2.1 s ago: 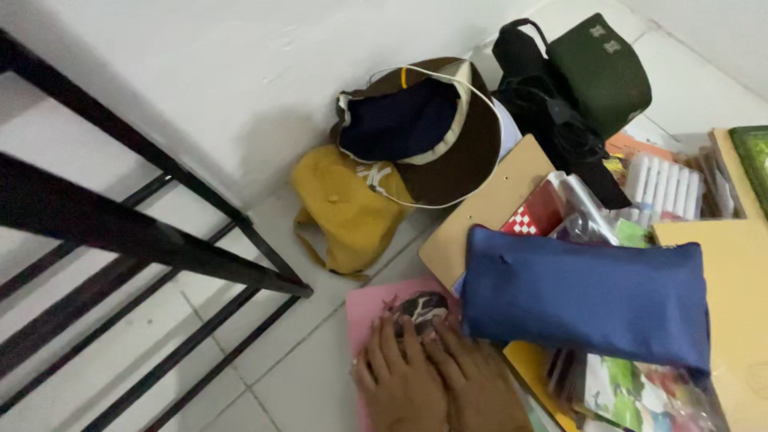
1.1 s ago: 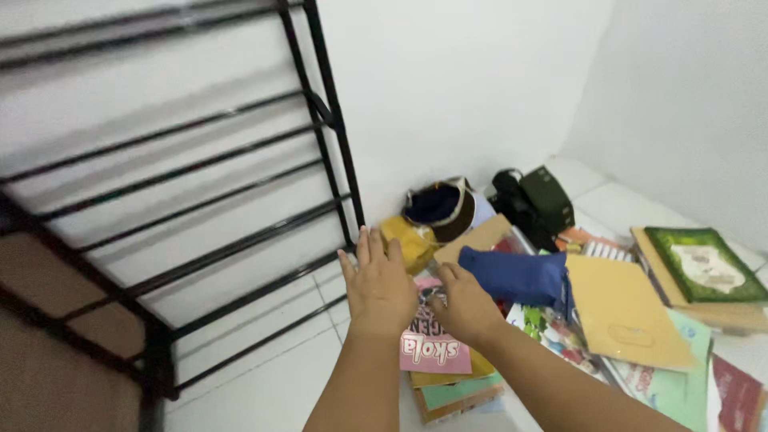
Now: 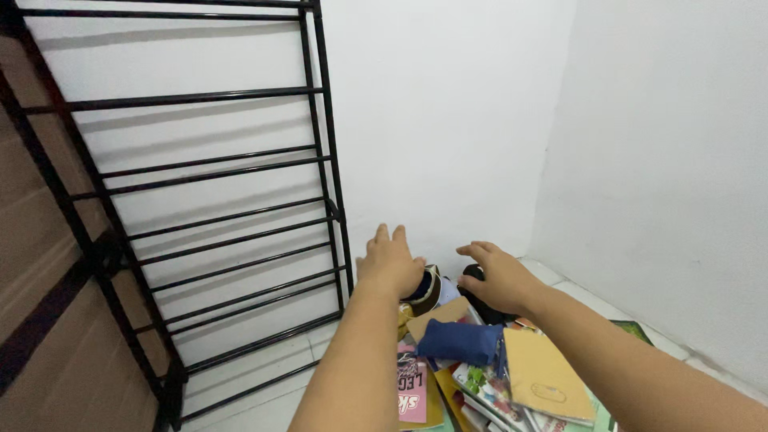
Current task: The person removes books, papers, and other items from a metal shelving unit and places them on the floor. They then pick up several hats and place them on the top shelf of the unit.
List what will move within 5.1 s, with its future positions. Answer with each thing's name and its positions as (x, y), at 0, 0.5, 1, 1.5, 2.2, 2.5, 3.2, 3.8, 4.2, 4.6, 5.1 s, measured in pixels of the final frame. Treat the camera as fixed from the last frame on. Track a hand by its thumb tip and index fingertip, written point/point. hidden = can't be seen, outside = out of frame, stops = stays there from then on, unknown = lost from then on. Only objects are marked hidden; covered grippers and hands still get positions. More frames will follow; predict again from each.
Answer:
yellow baseball cap with white NY logo: (404, 317) (404, 317) (404, 317) (404, 317) (401, 302) (389, 291) (459, 233) (478, 85) (417, 2) outside outside
left hand: (420, 262)/(395, 227) (400, 255)/(382, 236) (403, 269)/(395, 259) (407, 296)/(402, 289) (411, 297)/(406, 292) (408, 267)/(406, 260) (422, 181)/(428, 191) (434, 55)/(440, 77) outside outside outside
right hand: (461, 281)/(460, 249) (470, 262)/(469, 239) (452, 268)/(451, 251) (445, 286)/(444, 272) (440, 309)/(449, 291) (444, 282)/(455, 282) (484, 218)/(479, 220) (512, 61)/(502, 59) outside outside outside

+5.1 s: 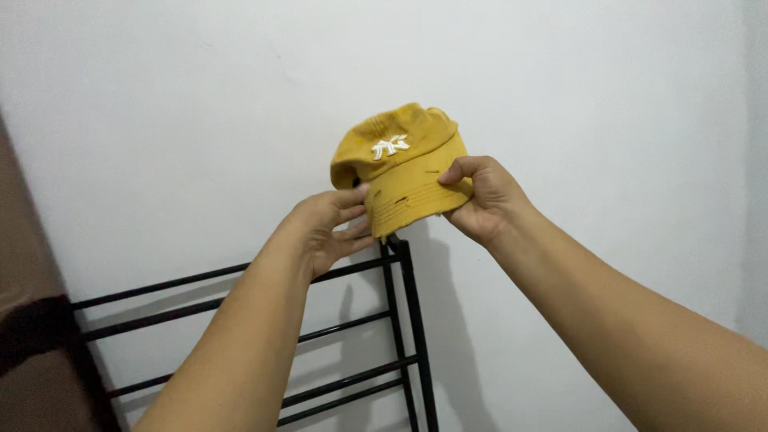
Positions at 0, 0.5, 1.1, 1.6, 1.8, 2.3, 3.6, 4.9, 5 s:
yellow baseball cap with white NY logo: (401, 166) (337, 174) (327, 183) (332, 217) (328, 228) (342, 235) (325, 225) (42, 282) (41, 282)
left hand: (364, 179)/(363, 197) (300, 210)/(297, 198) (280, 180)/(303, 207) (309, 207)/(301, 176) (313, 214)/(289, 179) (319, 233)/(310, 226) (282, 191)/(290, 199) (32, 278)/(9, 306) (26, 282)/(2, 317)
right hand: (444, 173)/(438, 160) (389, 188)/(411, 169) (383, 190)/(390, 174) (371, 140)/(363, 174) (366, 181)/(372, 184) (362, 208)/(383, 227) (368, 178)/(370, 178) (111, 272)/(150, 241) (103, 265)/(149, 236)

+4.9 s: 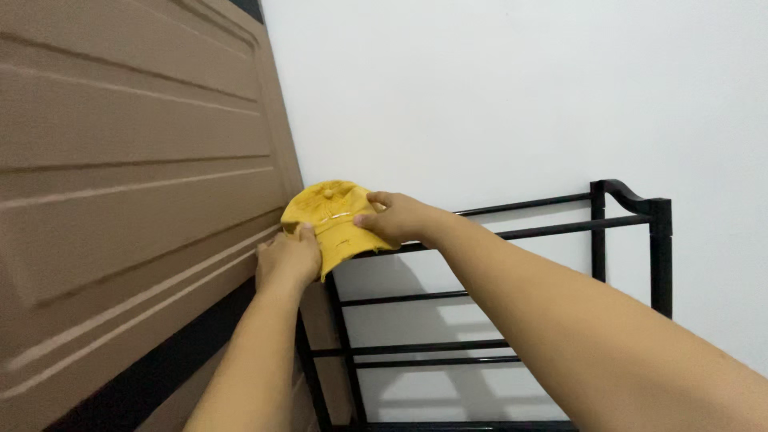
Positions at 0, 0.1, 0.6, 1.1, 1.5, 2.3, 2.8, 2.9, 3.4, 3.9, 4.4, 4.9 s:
yellow baseball cap with white NY logo: (332, 223) (333, 224) (319, 232) stops
left hand: (305, 220)/(286, 239) (302, 223)/(283, 246) (335, 187)/(298, 194) (547, 189)/(516, 152) (675, 203)/(621, 166) outside outside outside outside outside outside outside
right hand: (354, 222)/(371, 198) (350, 215)/(370, 194) (368, 206)/(385, 184) (524, 193)/(520, 157) (669, 200)/(649, 168) outside outside outside outside outside outside outside

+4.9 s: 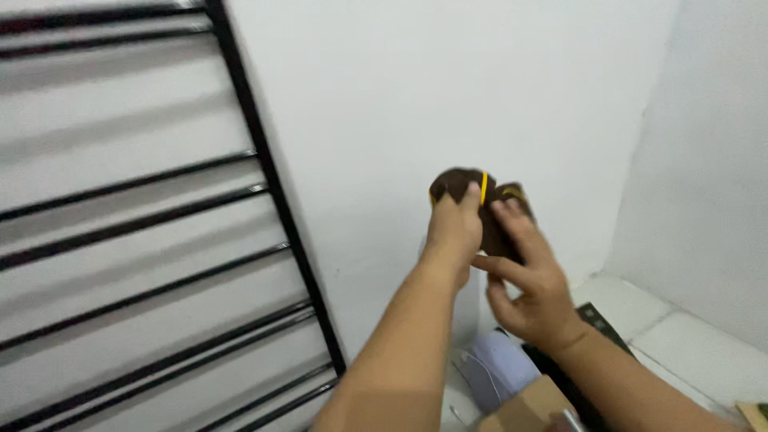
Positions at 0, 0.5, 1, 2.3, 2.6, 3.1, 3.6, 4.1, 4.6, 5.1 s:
brown cap with yellow piping and badge: (486, 211) outside hidden hidden outside outside outside outside outside outside
right hand: (498, 274)/(481, 259) outside unknown

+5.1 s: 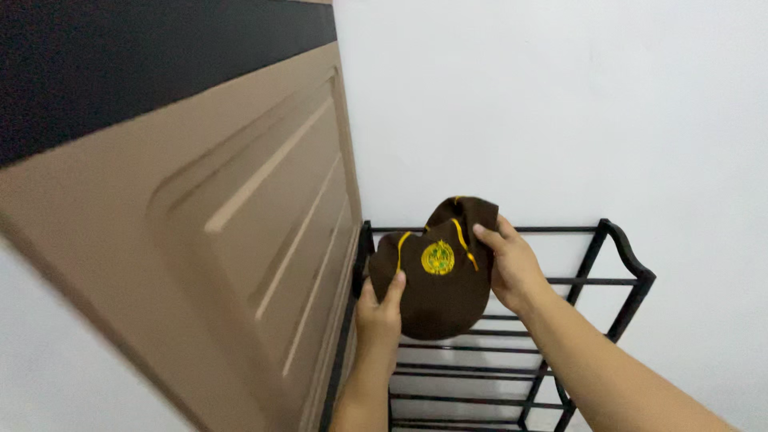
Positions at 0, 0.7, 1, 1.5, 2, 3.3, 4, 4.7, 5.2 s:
brown cap with yellow piping and badge: (437, 271) (450, 430) outside outside outside (551, 382) outside hidden hidden
left hand: (401, 274)/(387, 266) (406, 428)/(397, 426) outside outside outside (439, 394)/(453, 392) outside/(556, 407) unknown
right hand: (478, 227)/(474, 208) (483, 387)/(478, 363) (477, 410)/(472, 390) outside outside (623, 341)/(603, 343) outside unknown

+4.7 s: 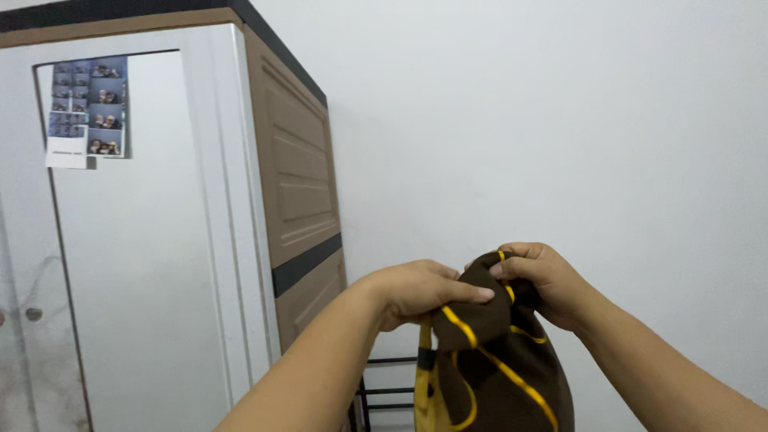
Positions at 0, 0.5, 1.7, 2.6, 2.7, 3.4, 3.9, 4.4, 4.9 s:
yellow baseball cap with white NY logo: (427, 390) (393, 406) (398, 384) (580, 409) (602, 412) outside (486, 382) (419, 327) (387, 318)
brown cap with yellow piping and badge: (498, 354) (502, 376) (475, 402) (508, 366) (506, 360) (508, 318) (462, 279) (408, 261) (381, 289)
left hand: (489, 289)/(473, 304) (481, 320)/(456, 335) (482, 302)/(464, 287) (481, 389)/(452, 339) (476, 384)/(442, 340) (483, 387)/(476, 373) (441, 323)/(428, 308) (391, 287)/(381, 278) (367, 304)/(360, 297)
right hand: (495, 269)/(492, 269) (517, 282)/(507, 313) (476, 317)/(457, 292) (508, 263)/(496, 268) (509, 261)/(496, 265) (543, 232)/(522, 235) (553, 242)/(513, 276) (436, 291)/(437, 297) (409, 304)/(410, 311)

